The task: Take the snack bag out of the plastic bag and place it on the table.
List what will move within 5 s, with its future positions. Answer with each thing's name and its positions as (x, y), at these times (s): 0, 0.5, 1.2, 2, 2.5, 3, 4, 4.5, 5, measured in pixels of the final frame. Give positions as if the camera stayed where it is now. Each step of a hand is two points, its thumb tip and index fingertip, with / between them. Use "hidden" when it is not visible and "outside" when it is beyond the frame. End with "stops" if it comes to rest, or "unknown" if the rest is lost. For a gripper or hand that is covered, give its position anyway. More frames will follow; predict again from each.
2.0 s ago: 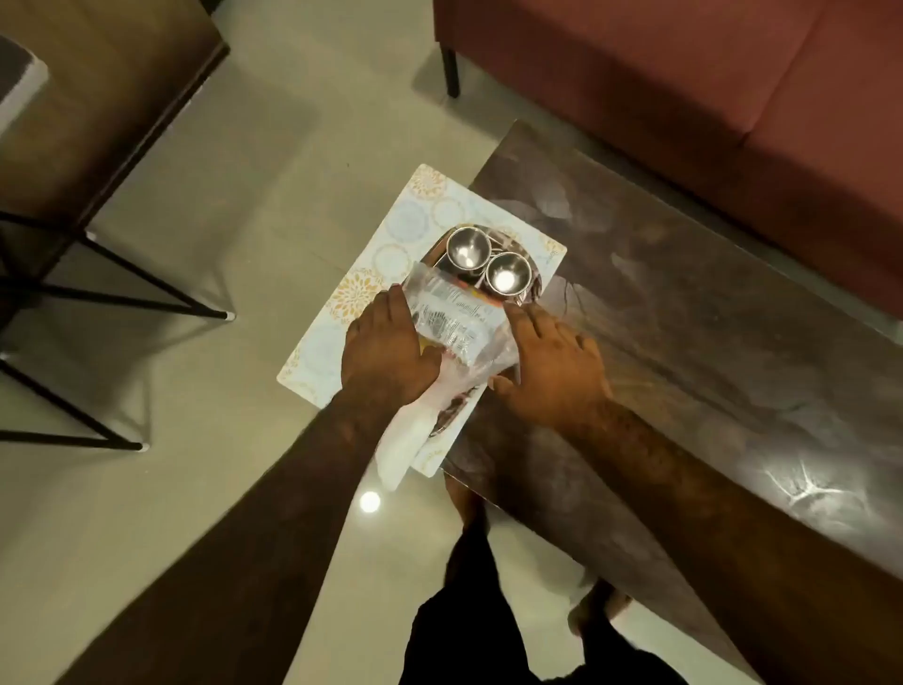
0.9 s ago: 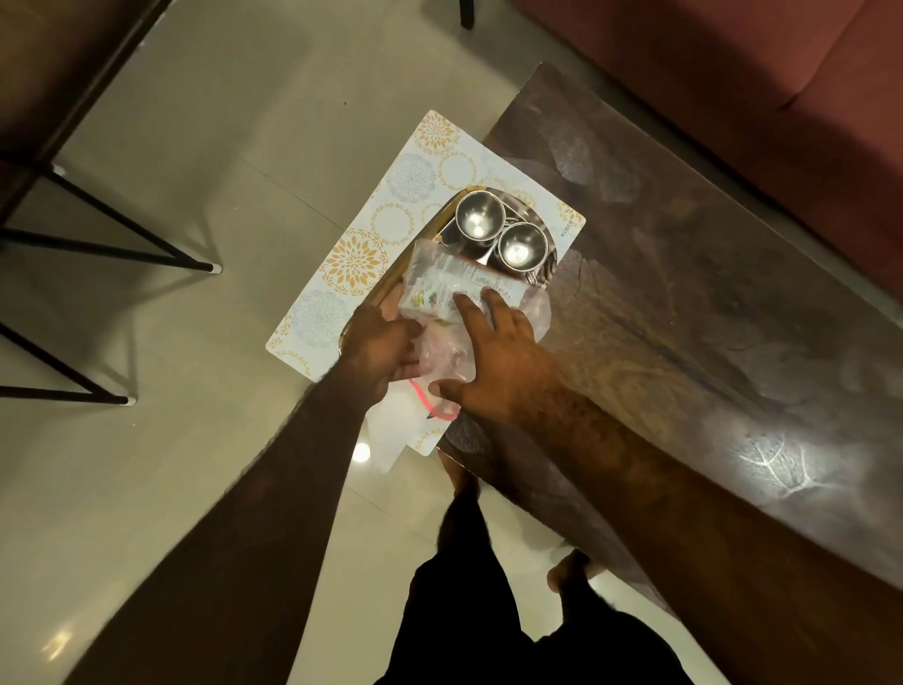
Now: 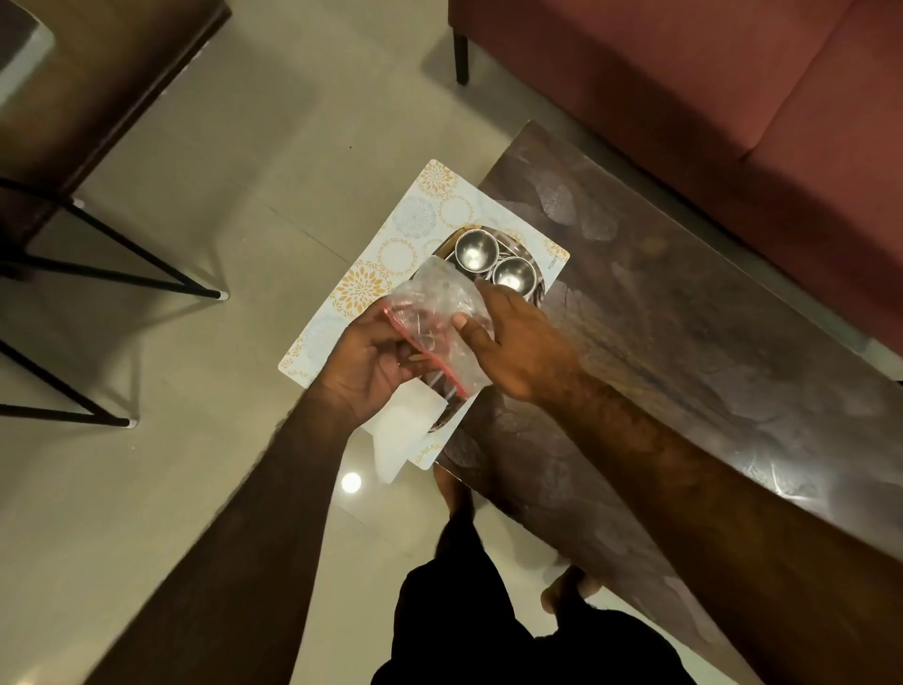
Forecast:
clear plastic zip bag with red seal: (440, 318) (459, 325) (457, 297) (459, 305) (463, 300) (470, 288) (457, 303) stops
pink snack packet: hidden (467, 323) (441, 351) (425, 328) (426, 328) (426, 327) (676, 309) (561, 374) (547, 366)
orange snack packet: hidden hidden hidden (428, 373) (420, 371) (427, 368) (462, 355) (457, 346) (459, 345)
left hand: (415, 330)/(429, 301) (442, 301)/(447, 305) (413, 329)/(406, 301) (386, 303)/(384, 309) (379, 313)/(382, 309) (392, 303)/(387, 302) (357, 280)/(363, 284) (367, 283)/(367, 285) (365, 284)/(361, 284)
right hand: (457, 311)/(479, 277) (470, 336)/(489, 260) (465, 354)/(442, 323) (437, 360)/(441, 316) (411, 340)/(430, 301) (435, 334)/(441, 310) (677, 306)/(669, 287) (556, 365)/(555, 366) (552, 357)/(556, 355)

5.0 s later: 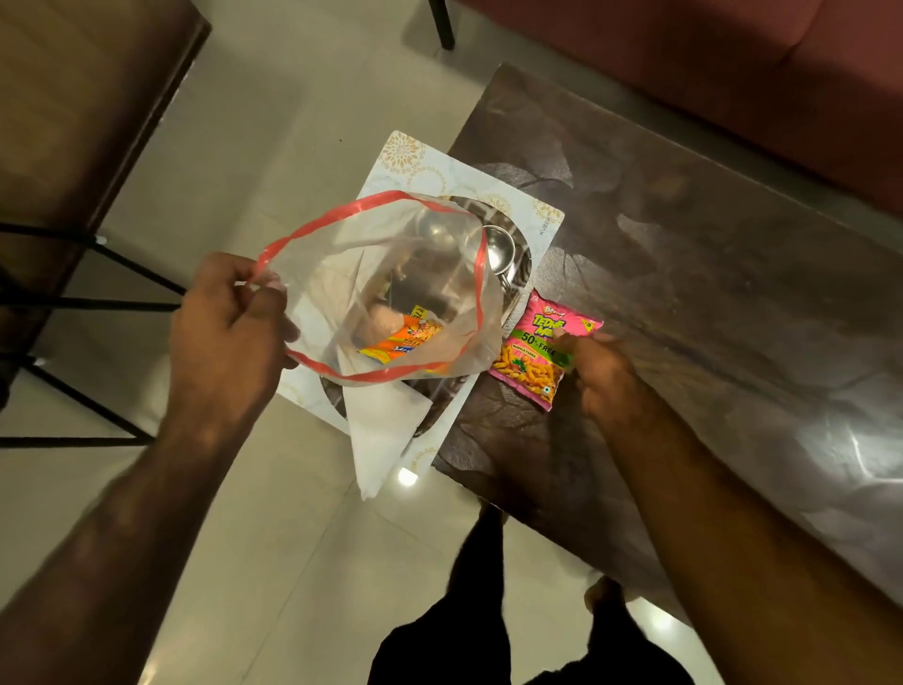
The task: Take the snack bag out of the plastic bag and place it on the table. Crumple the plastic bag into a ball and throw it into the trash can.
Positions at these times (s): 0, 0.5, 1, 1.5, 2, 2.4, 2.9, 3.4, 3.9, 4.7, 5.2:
clear plastic zip bag with red seal: (388, 290) (383, 300) (350, 266) (345, 334) (354, 332) (357, 302) (374, 277) (385, 281) (380, 287) (420, 326) (497, 404)
pink snack packet: (543, 349) (550, 331) stops
orange snack packet: (404, 339) (389, 350) (374, 365) (394, 333) (354, 319) (426, 307) (515, 376) (511, 389) (472, 422) (500, 437) (500, 437)
left hand: (266, 282)/(271, 282) (262, 315)/(252, 293) (259, 344)/(238, 305) (269, 370)/(236, 333) (272, 358)/(237, 332) (255, 321)/(225, 287) (265, 315)/(232, 283) (274, 320)/(247, 285) (298, 332)/(270, 263) (433, 464)/(401, 284) (419, 403)/(487, 329)
right hand: (546, 337)/(554, 335) (505, 283)/(489, 250) (310, 349)/(332, 319) (385, 390)/(401, 369) (353, 338)/(368, 311) (456, 412)/(402, 279) (536, 432)/(526, 383) (479, 437)/(484, 382) (492, 426)/(502, 356) (401, 431)/(464, 275) (462, 516)/(589, 268)

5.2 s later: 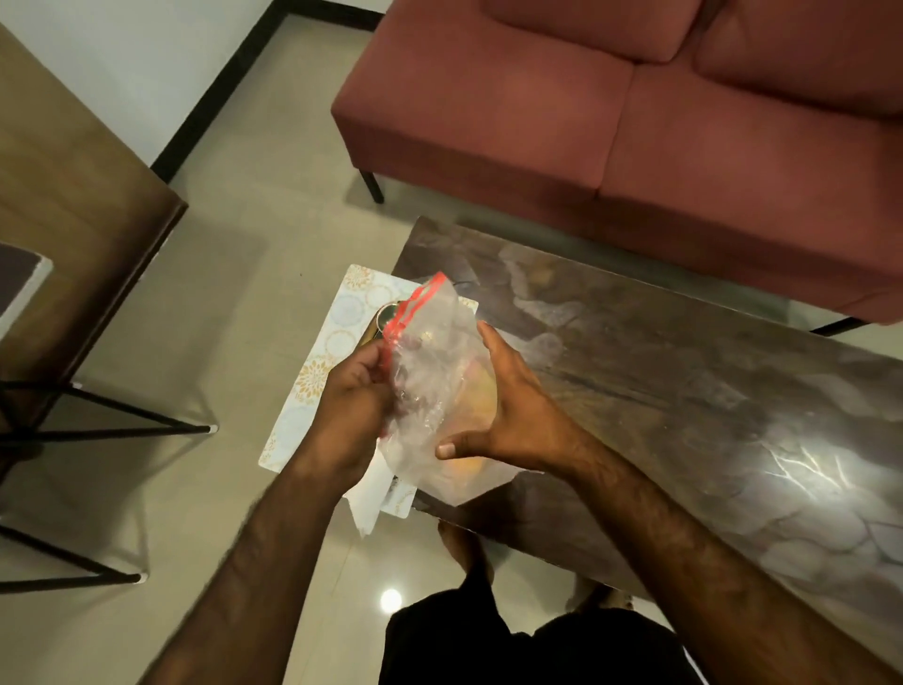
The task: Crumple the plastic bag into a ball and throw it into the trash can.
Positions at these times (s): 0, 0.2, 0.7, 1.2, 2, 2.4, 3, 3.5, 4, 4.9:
clear plastic zip bag with red seal: (437, 388) (452, 371) (524, 411) (592, 387) (664, 373) (726, 391) (810, 383) outside outside outside
left hand: (398, 398)/(425, 349) (422, 383)/(434, 315) (508, 361)/(487, 299) (612, 392)/(614, 324) (665, 377)/(686, 343) (775, 384)/(759, 345) (756, 395)/(797, 379) outside outside outside
right hand: (429, 446)/(471, 318) (442, 454)/(486, 307) (536, 390)/(525, 335) (610, 351)/(596, 325) (655, 352)/(657, 322) (722, 376)/(726, 312) (790, 378)/(826, 315) outside outside outside

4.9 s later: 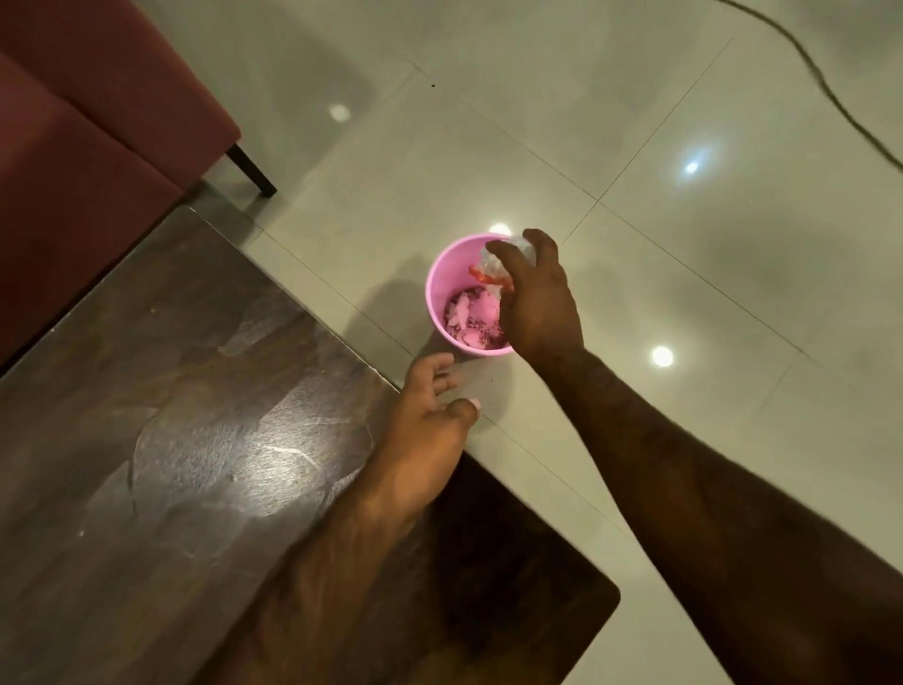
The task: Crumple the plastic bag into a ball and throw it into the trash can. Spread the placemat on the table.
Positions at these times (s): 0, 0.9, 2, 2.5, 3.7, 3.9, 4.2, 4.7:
clear plastic zip bag with red seal: (501, 263) (413, 363) hidden hidden hidden hidden hidden hidden
left hand: (467, 397)/(455, 350) (362, 464)/(317, 348) outside outside outside outside outside outside
right hand: (505, 297)/(497, 246) (403, 429)/(407, 313) outside outside outside outside outside outside

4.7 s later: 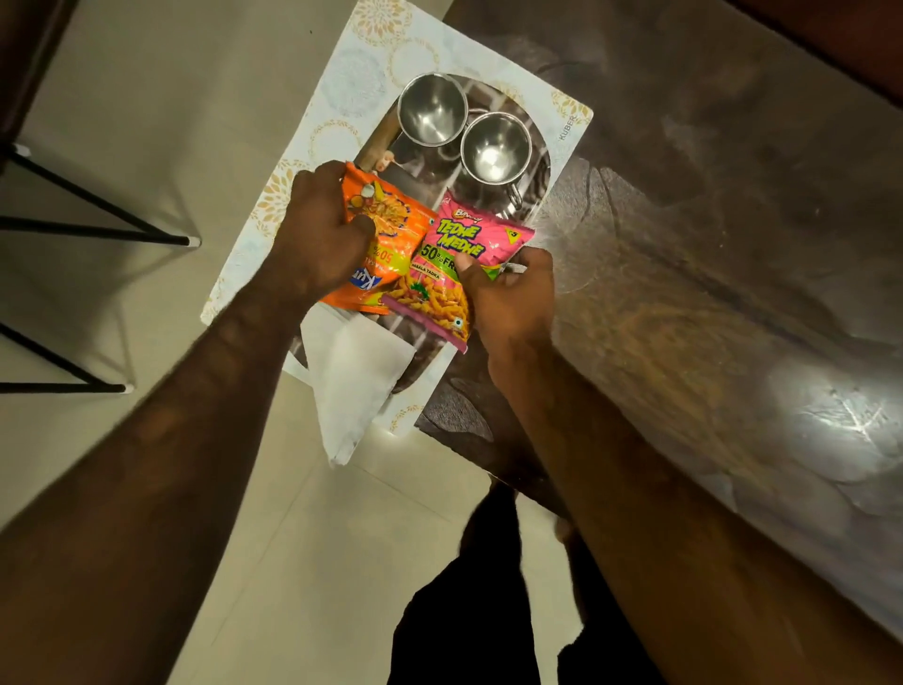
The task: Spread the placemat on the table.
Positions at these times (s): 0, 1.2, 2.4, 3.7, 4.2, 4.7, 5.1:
pink snack packet: (454, 268) (439, 261) (453, 275) (440, 242) (453, 248) (456, 263) (456, 263)
orange snack packet: (378, 243) (352, 237) (358, 255) (351, 218) (377, 230) hidden hidden
white floral placemat: (339, 141) (339, 141) (349, 166) hidden (81, 102) (14, 196) (82, 317)
oval steel tray: (423, 219) (406, 239) (427, 249) (409, 220) (437, 222) (466, 218) (466, 218)
left hand: (360, 222)/(350, 178) (333, 238)/(337, 223) (292, 217)/(260, 179) unknown
right hand: (451, 260)/(493, 262) (434, 268)/(435, 260) (454, 283)/(439, 264) (445, 243)/(436, 239) (453, 248)/(469, 245) (484, 171)/(558, 129) (400, 113)/(499, 48)

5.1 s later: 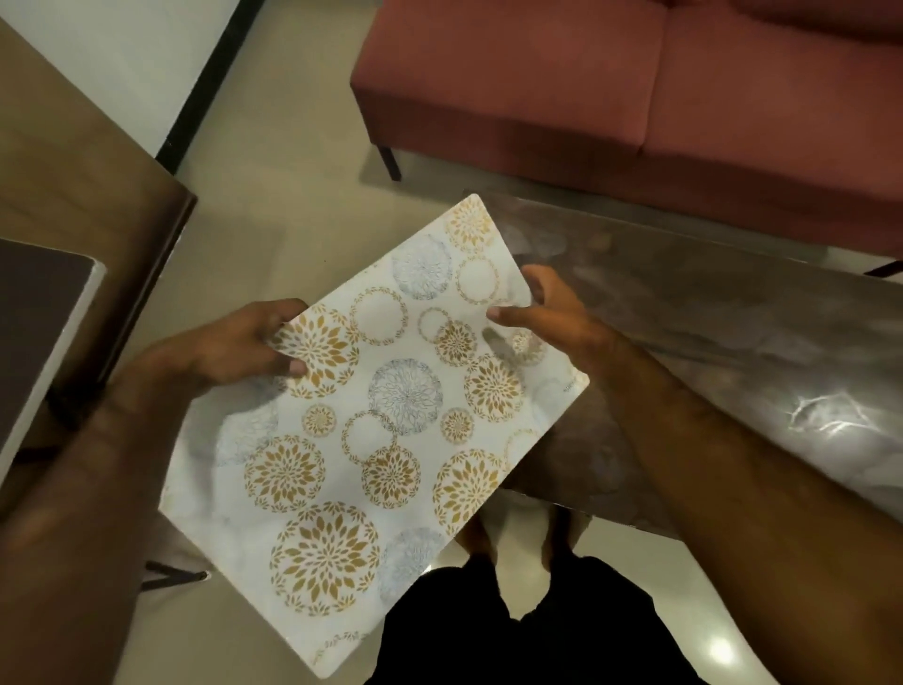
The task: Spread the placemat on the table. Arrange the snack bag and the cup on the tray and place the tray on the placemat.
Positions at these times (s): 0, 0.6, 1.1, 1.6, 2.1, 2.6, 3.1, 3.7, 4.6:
white floral placemat: (381, 424) (480, 421) (615, 403) (825, 387) (872, 369) (849, 358) (870, 357) (871, 357) (780, 337)
left hand: (307, 376)/(317, 346) (331, 410)/(340, 389) (457, 360)/(458, 338) (668, 340)/(659, 316) (754, 326)/(737, 313) (736, 324)/(706, 303) (762, 356)/(755, 300) (814, 376)/(755, 325) (523, 330)/(499, 312)
right hand: (495, 315)/(514, 284) (632, 330)/(627, 325) (793, 369)/(782, 365) outside outside outside (899, 368)/outside (867, 378)/outside (625, 368)/(626, 339)

